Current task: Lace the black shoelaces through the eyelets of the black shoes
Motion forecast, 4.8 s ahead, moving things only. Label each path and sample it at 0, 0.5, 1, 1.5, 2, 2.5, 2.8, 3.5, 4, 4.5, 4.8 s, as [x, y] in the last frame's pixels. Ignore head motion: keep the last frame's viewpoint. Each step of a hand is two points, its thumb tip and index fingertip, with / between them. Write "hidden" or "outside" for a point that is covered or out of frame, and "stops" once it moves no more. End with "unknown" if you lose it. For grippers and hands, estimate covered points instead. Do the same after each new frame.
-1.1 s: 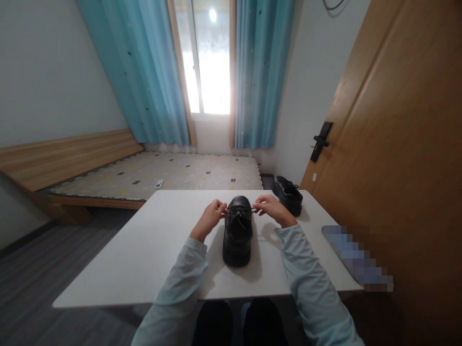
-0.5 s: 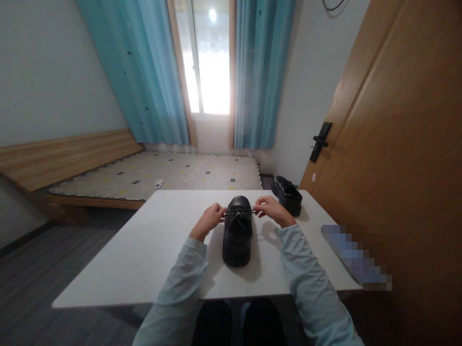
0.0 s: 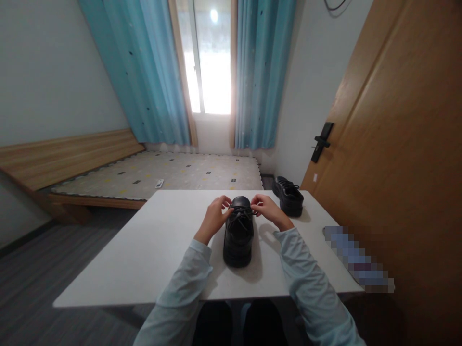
black shoelace: [240, 212] [242, 214] [240, 214] [240, 211] [240, 210] [242, 209] [243, 209] [247, 211] [264, 226] [261, 203] [247, 199]
left hand: [232, 209]/[232, 206] [232, 222]/[241, 218] [234, 227]/[240, 216] [240, 211]/[240, 211] [241, 210]/[240, 213] [243, 209]/[240, 211] [243, 207]/[241, 209] [245, 213]/[247, 215] [258, 227]/[267, 234] [253, 207]/[261, 207] [246, 178]/[245, 179]
right hand: [251, 207]/[252, 206] [250, 225]/[246, 219] [246, 231]/[242, 227] [241, 216]/[242, 215] [239, 216]/[242, 212] [233, 220]/[236, 207] [232, 219]/[237, 208] [234, 219]/[237, 209] [240, 219]/[236, 211] [236, 222]/[238, 212] [237, 222]/[237, 206]

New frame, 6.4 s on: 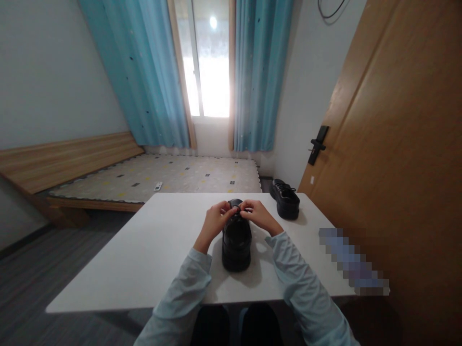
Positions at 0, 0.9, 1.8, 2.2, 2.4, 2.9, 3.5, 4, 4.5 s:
left hand: [237, 209]/[231, 214] [235, 207]/[230, 208] [239, 216]/[236, 212] [238, 214]/[237, 214] [239, 213]/[234, 215] [239, 214]/[235, 212] [230, 208]/[226, 214] [225, 201]/[227, 208] [223, 198]/[222, 206]
right hand: [241, 214]/[241, 213] [231, 215]/[230, 213] [236, 208]/[239, 206] [243, 201]/[246, 201] [243, 200]/[245, 202] [243, 200]/[245, 202] [249, 198]/[251, 201] [254, 195]/[254, 201] [254, 195]/[255, 202]

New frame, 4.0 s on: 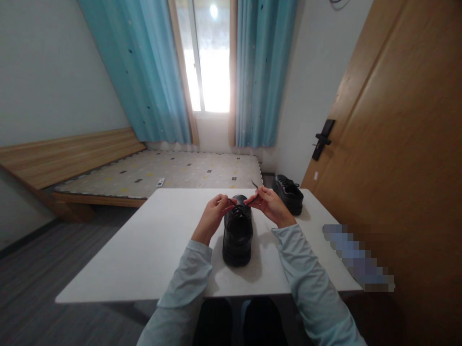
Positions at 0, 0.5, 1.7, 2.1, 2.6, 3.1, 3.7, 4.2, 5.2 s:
left hand: [229, 195]/[230, 202] [226, 193]/[225, 201] [224, 193]/[221, 202] [234, 200]/[231, 201] [240, 214]/[235, 213] [238, 213]/[235, 211] [236, 213]/[236, 211] [231, 210]/[234, 213] [237, 207]/[237, 207]
right hand: [258, 189]/[258, 196] [258, 189]/[259, 196] [256, 196]/[261, 202] [258, 197]/[263, 192] [245, 216]/[249, 213] [247, 216]/[252, 219] [247, 209]/[240, 208] [242, 209]/[236, 205] [240, 207]/[236, 205]

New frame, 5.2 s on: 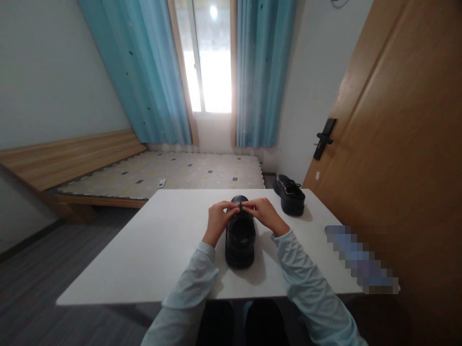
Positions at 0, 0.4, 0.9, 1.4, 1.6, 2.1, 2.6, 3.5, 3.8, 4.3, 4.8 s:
left hand: [239, 208]/[239, 208] [242, 210]/[240, 208] [241, 211]/[240, 211] [237, 209]/[235, 210] [235, 211]/[234, 212] [234, 213]/[231, 218] [234, 216]/[232, 221] [232, 218]/[231, 222] [228, 207]/[228, 210] [226, 207]/[228, 205] [226, 208]/[229, 206]
right hand: [242, 208]/[238, 206] [242, 209]/[238, 208] [243, 211]/[242, 210] [248, 212]/[251, 212] [251, 213]/[252, 212] [255, 214]/[255, 216] [256, 216]/[257, 218] [258, 218]/[257, 220] [255, 213]/[255, 213] [256, 194]/[257, 192] [234, 248]/[232, 242]

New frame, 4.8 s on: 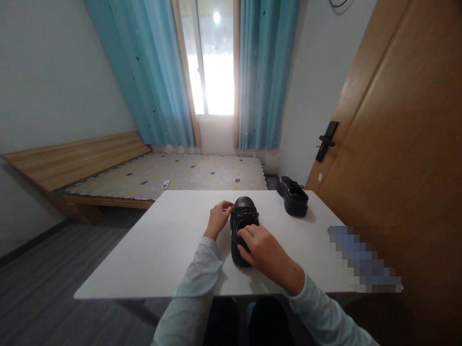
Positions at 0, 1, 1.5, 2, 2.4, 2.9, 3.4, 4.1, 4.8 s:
black leather shoe: [245, 232] [262, 208] [270, 198] [269, 196] [269, 194] [270, 194] stops
left hand: [231, 208]/[234, 206] [232, 211]/[235, 211] [232, 213]/[236, 213] [232, 214]/[236, 213] [232, 214]/[236, 214] [234, 215]/[238, 215] stops
right hand: [240, 245]/[238, 239] [264, 220]/[260, 205] [273, 207]/[271, 195] [271, 203]/[270, 194] [272, 204]/[272, 195] [261, 212]/[258, 206] [247, 227]/[246, 225] [271, 206]/[274, 190] [275, 206]/[269, 198]

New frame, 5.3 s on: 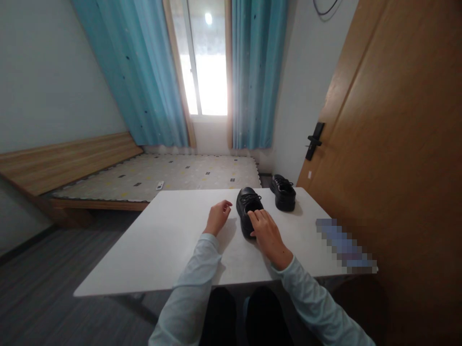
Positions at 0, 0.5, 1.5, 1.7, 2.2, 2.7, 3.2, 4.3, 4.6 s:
black leather shoe: [250, 213] [243, 224] stops
black shoelace: [250, 198] [250, 198] [250, 198] [250, 198] [244, 207] [246, 207] [249, 204] [256, 211] [252, 211]
left hand: [228, 208]/[232, 206] [228, 205]/[231, 205] [229, 204]/[232, 203] [232, 201]/[233, 203] [244, 215]/[243, 207] stops
right hand: [255, 227]/[246, 216] [243, 240]/[237, 229] [244, 192]/[245, 193] [243, 198]/[244, 200] [245, 206]/[247, 206] [246, 204]/[249, 204] [255, 194]/[258, 196] [280, 180]/[268, 191] [249, 205]/[249, 206]

